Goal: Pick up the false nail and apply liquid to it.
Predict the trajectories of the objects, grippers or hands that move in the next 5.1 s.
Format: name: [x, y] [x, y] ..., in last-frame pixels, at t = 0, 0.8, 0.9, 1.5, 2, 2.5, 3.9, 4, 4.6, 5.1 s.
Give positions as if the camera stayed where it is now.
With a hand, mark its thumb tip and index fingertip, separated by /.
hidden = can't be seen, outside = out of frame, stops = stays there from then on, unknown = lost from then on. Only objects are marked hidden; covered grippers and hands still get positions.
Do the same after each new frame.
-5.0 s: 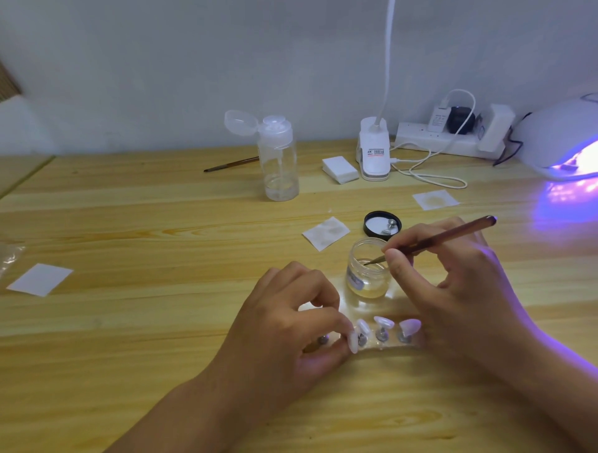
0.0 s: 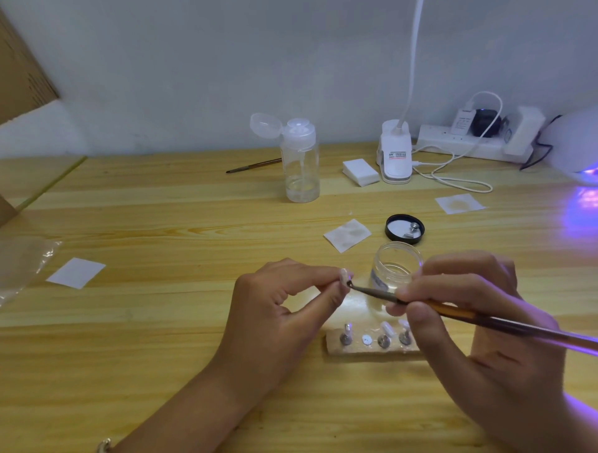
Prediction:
brown-handled nail brush: hidden [487, 305] [483, 308] [486, 319] [486, 308] [478, 309] [490, 298] [490, 291] [490, 306] [487, 311]

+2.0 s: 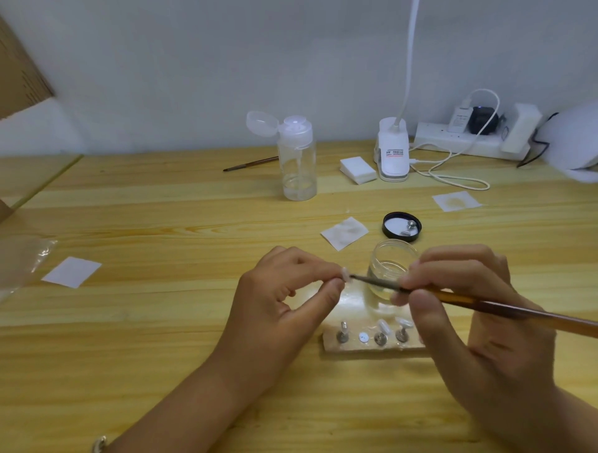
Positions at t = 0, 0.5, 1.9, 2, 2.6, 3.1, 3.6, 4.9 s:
brown-handled nail brush: [481, 305] [473, 305] [485, 294] [485, 287] [484, 302] [482, 307] [492, 301] [485, 292]
right hand: [412, 290]/[399, 286] [399, 285]/[394, 279] [423, 276]/[403, 278] [419, 270]/[402, 274] [414, 284]/[396, 288] [419, 280]/[404, 271] [417, 286]/[404, 282] [409, 279]/[397, 279]

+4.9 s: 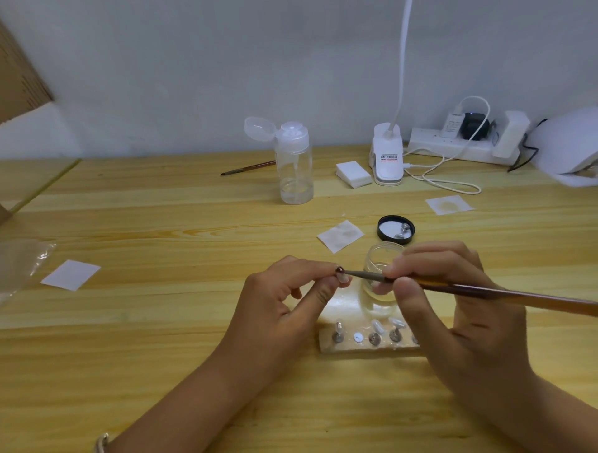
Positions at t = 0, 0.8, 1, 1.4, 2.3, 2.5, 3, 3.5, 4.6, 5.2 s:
brown-handled nail brush: [472, 291] [474, 291] [461, 295] [470, 292] [467, 287] [477, 286] [477, 280] [461, 284] [477, 281] [481, 283]
left hand: [333, 278]/[350, 277] [328, 274]/[346, 277] [329, 275]/[346, 278] [333, 278]/[347, 280] [335, 279]/[350, 281] [333, 278]/[348, 282] [332, 280]/[342, 287] [331, 278]/[345, 281] [332, 277]/[348, 279] [335, 274]/[353, 278]
right hand: [401, 280]/[390, 280] [402, 280]/[389, 285] [391, 282]/[379, 285] [400, 282]/[388, 285] [397, 275]/[387, 275] [401, 277]/[390, 282] [404, 273]/[390, 275] [399, 275]/[387, 279] [411, 271]/[396, 277] [415, 271]/[401, 276]

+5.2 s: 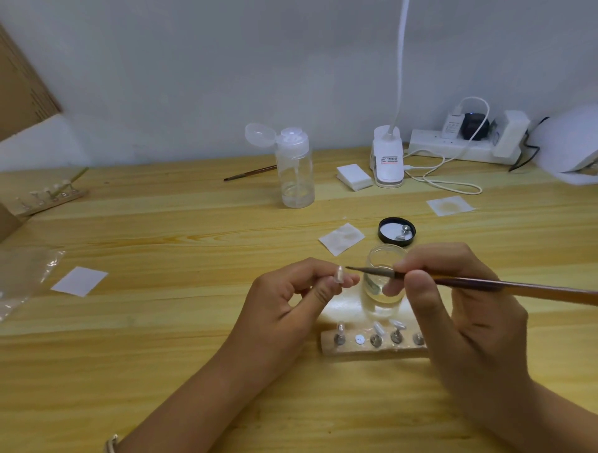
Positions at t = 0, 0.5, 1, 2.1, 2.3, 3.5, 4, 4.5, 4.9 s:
brown-handled nail brush: [477, 284] [476, 295] [483, 291] [478, 291] [489, 272] [478, 267] [476, 267] stops
false nail on metal stand: [340, 276] [335, 268] [338, 270] [338, 273] [338, 273] [361, 329] stops
left hand: [335, 276]/[353, 281] [330, 271]/[350, 280] [337, 277]/[351, 276] [336, 276]/[352, 286] [336, 277]/[353, 288] [370, 343]/[376, 333] [369, 356]/[367, 338] stops
right hand: [412, 273]/[399, 279] [415, 280]/[405, 263] [415, 277]/[401, 274] [413, 277]/[397, 279] [427, 264]/[410, 266] [416, 259]/[402, 259] stops

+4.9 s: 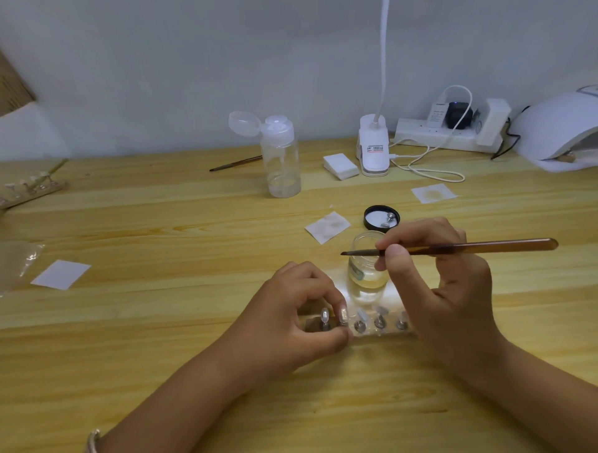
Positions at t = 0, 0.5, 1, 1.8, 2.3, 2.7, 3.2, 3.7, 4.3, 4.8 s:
brown-handled nail brush: [449, 248] [451, 248] [487, 219] [427, 226] [424, 228] [433, 224] [466, 220] [480, 225] [496, 229] [450, 273]
false nail on metal stand: [361, 321] [361, 321] [361, 321] [362, 316] [362, 316] [363, 317] [365, 323] [326, 260] [326, 263] [328, 264]
left hand: [353, 336]/[351, 322] [354, 338]/[351, 322] [362, 332]/[355, 311] [377, 327]/[372, 319] [376, 325]/[368, 318] [369, 323]/[370, 319] [366, 323]/[367, 323] [333, 273]/[334, 268] [326, 273]/[333, 269] [332, 276]/[337, 267]
right hand: [394, 244]/[384, 246] [394, 244]/[383, 247] [430, 221]/[417, 230] [391, 238]/[387, 245] [390, 238]/[386, 249] [394, 236]/[387, 242] [413, 224]/[403, 232] [426, 233]/[412, 245] [444, 226]/[431, 234] [383, 263]/[374, 258]

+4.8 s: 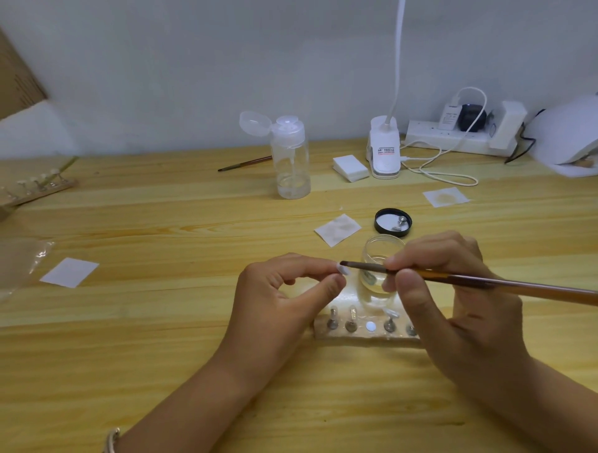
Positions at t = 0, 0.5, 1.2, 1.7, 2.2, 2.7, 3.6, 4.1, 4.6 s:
right hand: [400, 269]/[391, 263] [400, 269]/[390, 269] [402, 267]/[392, 264] [405, 272]/[396, 274] [403, 262]/[392, 258] [398, 277]/[391, 283] [407, 262]/[390, 262] [403, 267]/[390, 268] [397, 272]/[383, 270]

